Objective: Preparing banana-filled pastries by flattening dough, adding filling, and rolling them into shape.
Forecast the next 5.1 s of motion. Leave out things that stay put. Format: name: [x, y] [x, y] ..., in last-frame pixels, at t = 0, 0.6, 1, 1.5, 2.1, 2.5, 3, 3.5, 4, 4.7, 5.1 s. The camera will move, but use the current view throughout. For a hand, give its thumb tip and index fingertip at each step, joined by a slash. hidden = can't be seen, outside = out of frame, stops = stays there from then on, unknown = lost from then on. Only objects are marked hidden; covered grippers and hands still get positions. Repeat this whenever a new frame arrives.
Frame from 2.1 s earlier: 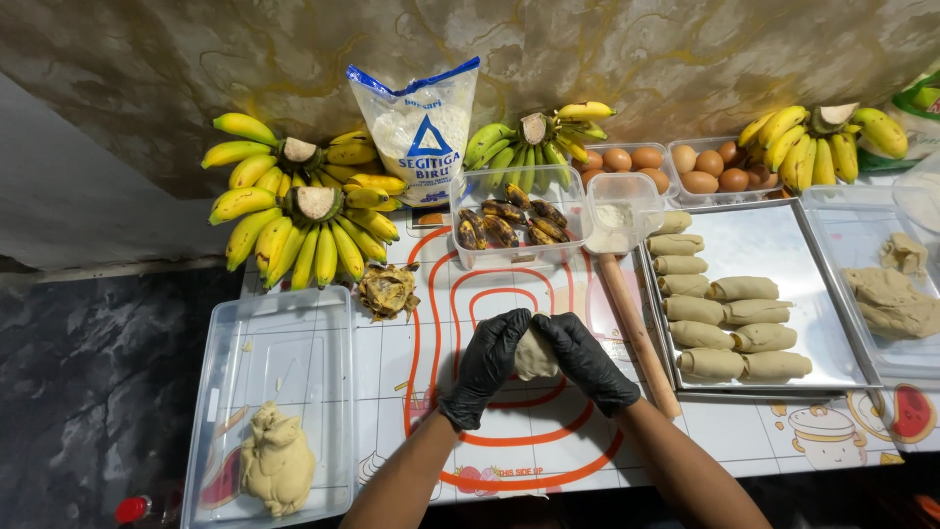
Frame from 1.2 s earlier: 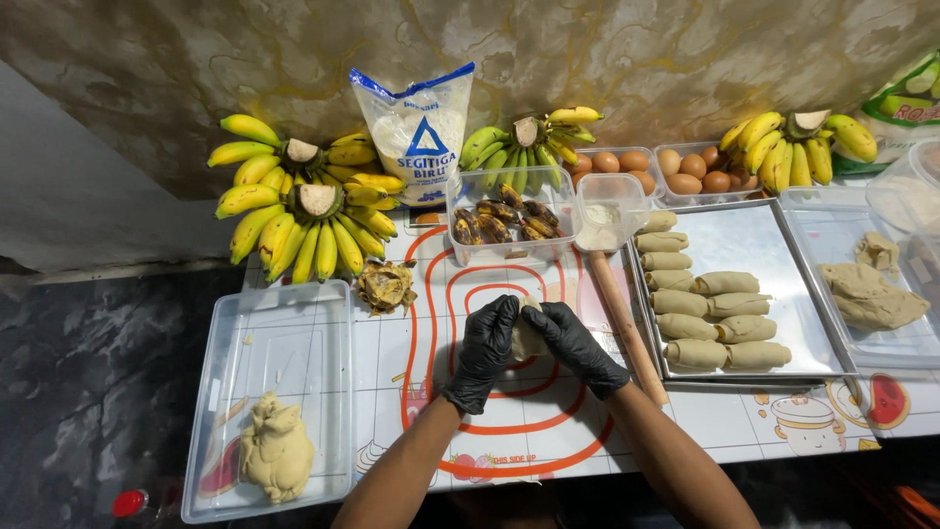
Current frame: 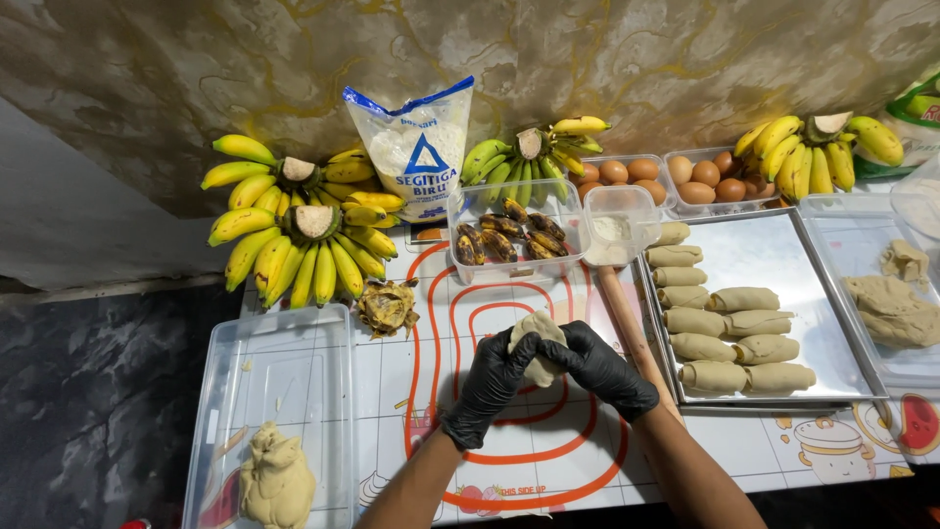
left hand: [538, 334]/[540, 356] [554, 342]/[547, 369] [516, 350]/[517, 329] [522, 341]/[524, 327] [524, 333]/[531, 324] [536, 339]/[536, 331] [530, 331]/[522, 344] [527, 340]/[532, 358] [517, 339]/[526, 355] [515, 334]/[520, 329] [529, 344]/[531, 334]
right hand: [538, 345]/[543, 347] [537, 336]/[537, 351] [531, 345]/[532, 359] [545, 311]/[542, 324] [531, 325]/[537, 323] [538, 329]/[544, 338] [533, 330]/[537, 331] [542, 333]/[538, 339] [537, 351]/[536, 324] [553, 312]/[539, 306] [536, 339]/[531, 334]

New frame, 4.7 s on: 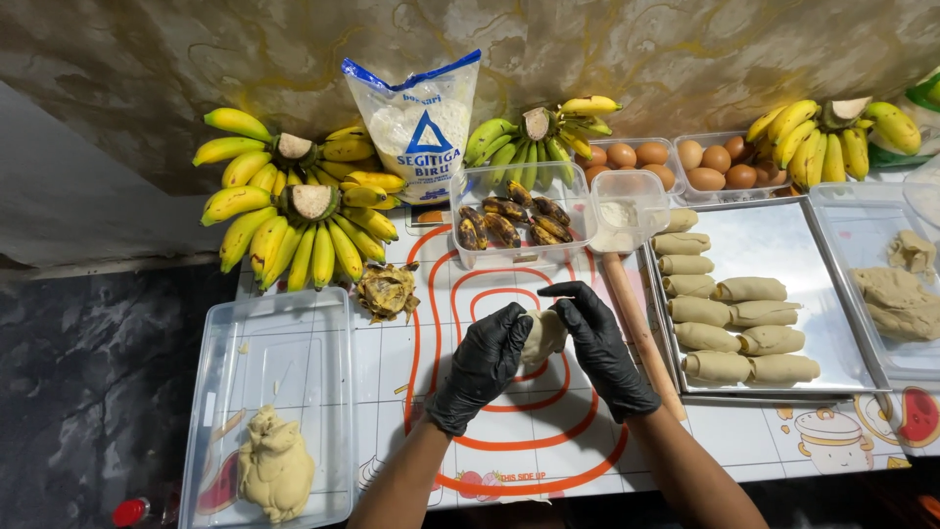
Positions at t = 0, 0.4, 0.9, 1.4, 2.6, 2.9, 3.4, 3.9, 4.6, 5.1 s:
small piece of pale dough: [542, 336] [545, 354] [545, 352] [536, 319] [548, 343] [551, 333] [543, 344] [544, 338] [539, 324] [533, 339]
left hand: [520, 320]/[525, 316] [534, 332]/[536, 321] [536, 330]/[540, 336] [524, 304]/[520, 298] [536, 317]/[538, 320] [549, 323]/[555, 337] [531, 321]/[539, 328] [520, 306]/[546, 323] [545, 332]/[542, 362] [545, 315]/[541, 351]
right hand: [559, 299]/[545, 292] [539, 325]/[534, 320] [550, 330]/[538, 332] [533, 313]/[539, 293] [543, 325]/[543, 326] [561, 301]/[559, 299] [554, 305]/[557, 340] [541, 317]/[545, 341] [542, 314]/[544, 339] [538, 332]/[533, 335]

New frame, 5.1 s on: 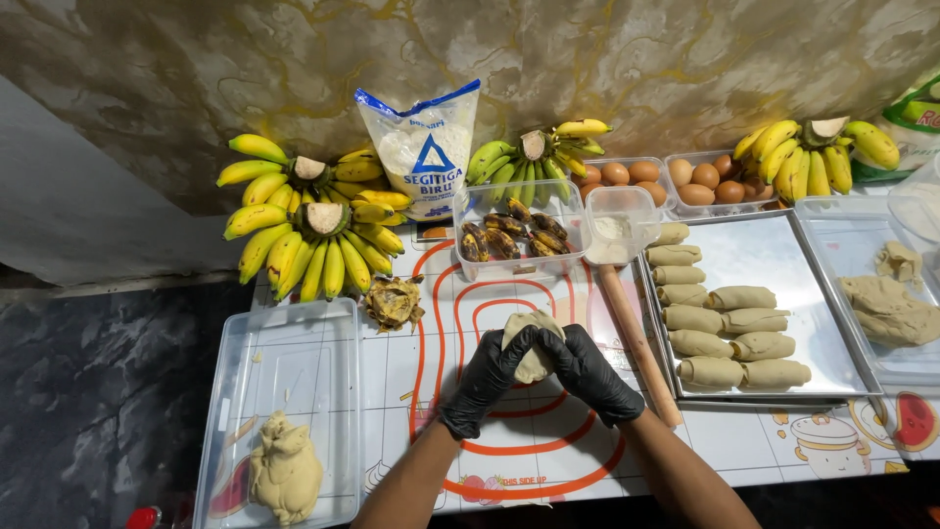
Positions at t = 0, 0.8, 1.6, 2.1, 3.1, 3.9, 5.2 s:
small piece of pale dough: [532, 345] [542, 369] [529, 352] [520, 367] [514, 373] stops
wooden rolling pin: [637, 344] [637, 344] [637, 344] [636, 337] [516, 350] [512, 361] [529, 394]
left hand: [541, 321]/[538, 356] [555, 336]/[558, 336] [536, 321]/[537, 340] [529, 345]/[502, 348] [500, 304]/[480, 280] [500, 323]/[463, 273] [521, 380]/[494, 325]
right hand: [537, 341]/[533, 344] [541, 342]/[541, 363] [538, 318]/[535, 337] [607, 347]/[621, 317] [526, 319]/[528, 288] [521, 335]/[537, 292] [541, 386]/[557, 334]

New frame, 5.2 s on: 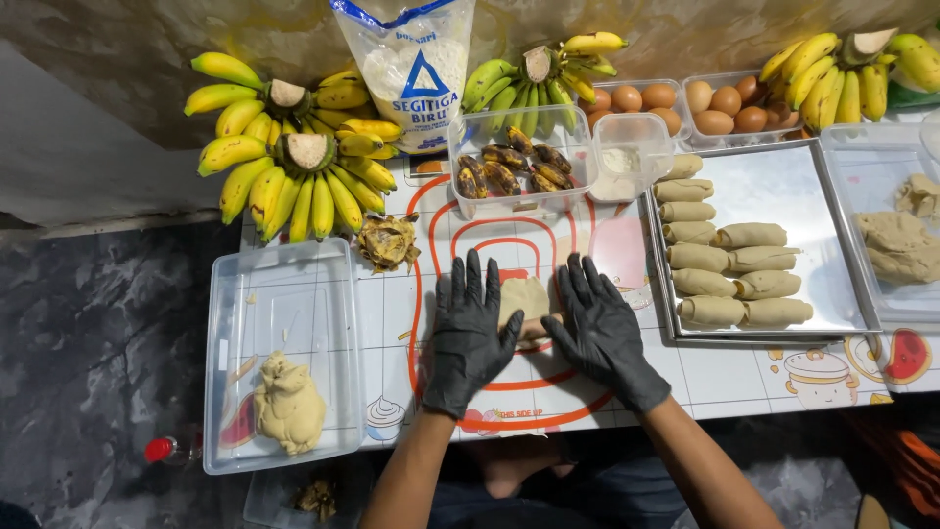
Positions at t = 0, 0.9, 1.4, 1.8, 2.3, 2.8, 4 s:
wooden rolling pin: [530, 329] [521, 338] [522, 335] [520, 344] [527, 358] [524, 337] [519, 323]
left hand: [522, 316]/[495, 261] [507, 309]/[487, 259] [518, 314]/[486, 258] [512, 321]/[473, 270] [534, 370]/[489, 305] [533, 330]/[490, 283] [515, 289]/[467, 237]
right hand: [542, 322]/[560, 270] [534, 331]/[562, 283] [540, 327]/[558, 277] [534, 328]/[556, 279] [543, 368]/[571, 305] [530, 317]/[546, 257] [525, 287]/[553, 233]

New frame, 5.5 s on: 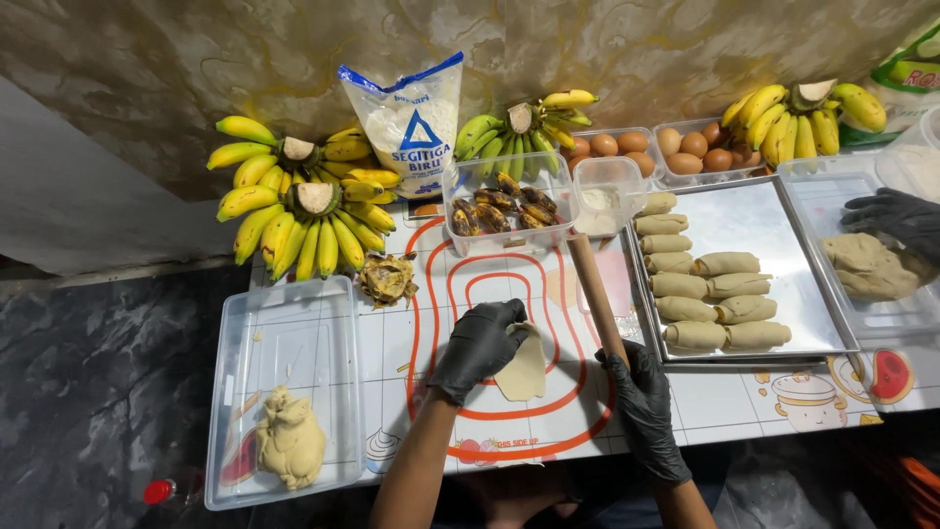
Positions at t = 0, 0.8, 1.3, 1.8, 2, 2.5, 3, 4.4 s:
small piece of pale dough: [520, 363] [508, 326] stops
wooden rolling pin: [601, 314] [610, 309] [543, 313] [501, 328] [506, 317] [509, 338] [512, 340] [519, 388]
left hand: [529, 330]/[521, 327] [517, 383]/[509, 384] [568, 408]/[518, 346] [490, 312]/[460, 283] [480, 303]/[464, 266] [490, 335]/[475, 291] [507, 334]/[472, 291] [522, 422]/[483, 368]
right hand: [614, 357]/[610, 344] [620, 357]/[615, 347] [572, 337]/[573, 319] [544, 325]/[534, 306] [521, 299]/[525, 289] [513, 330]/[521, 276] [515, 338]/[528, 274] [526, 455]/[545, 360]

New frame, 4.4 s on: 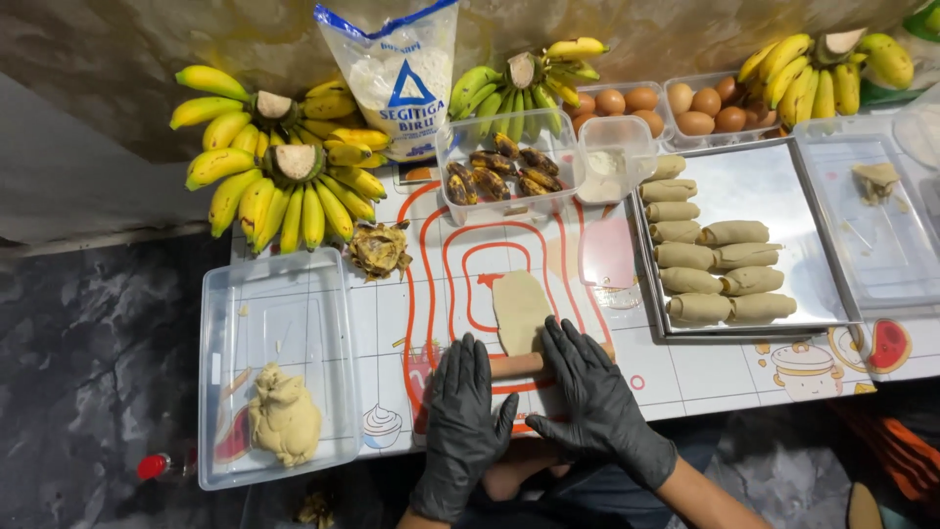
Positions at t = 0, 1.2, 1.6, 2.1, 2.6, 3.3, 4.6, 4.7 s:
wooden rolling pin: [519, 364] [506, 350] [506, 320] [511, 355] [504, 326] [507, 354] [506, 318] [509, 321]
left hand: [522, 398]/[481, 344] [485, 359]/[470, 302] [485, 298]/[453, 247] [508, 372]/[481, 316] [483, 303]/[455, 250] [497, 348]/[465, 297] [481, 272]/[451, 225] [493, 287]/[462, 237]
right hand: [525, 430]/[545, 335] [520, 358]/[532, 298] [519, 287]/[521, 246] [531, 345]/[547, 286] [518, 299]/[536, 246] [521, 335]/[536, 279] [519, 258]/[532, 225] [520, 269]/[536, 230]

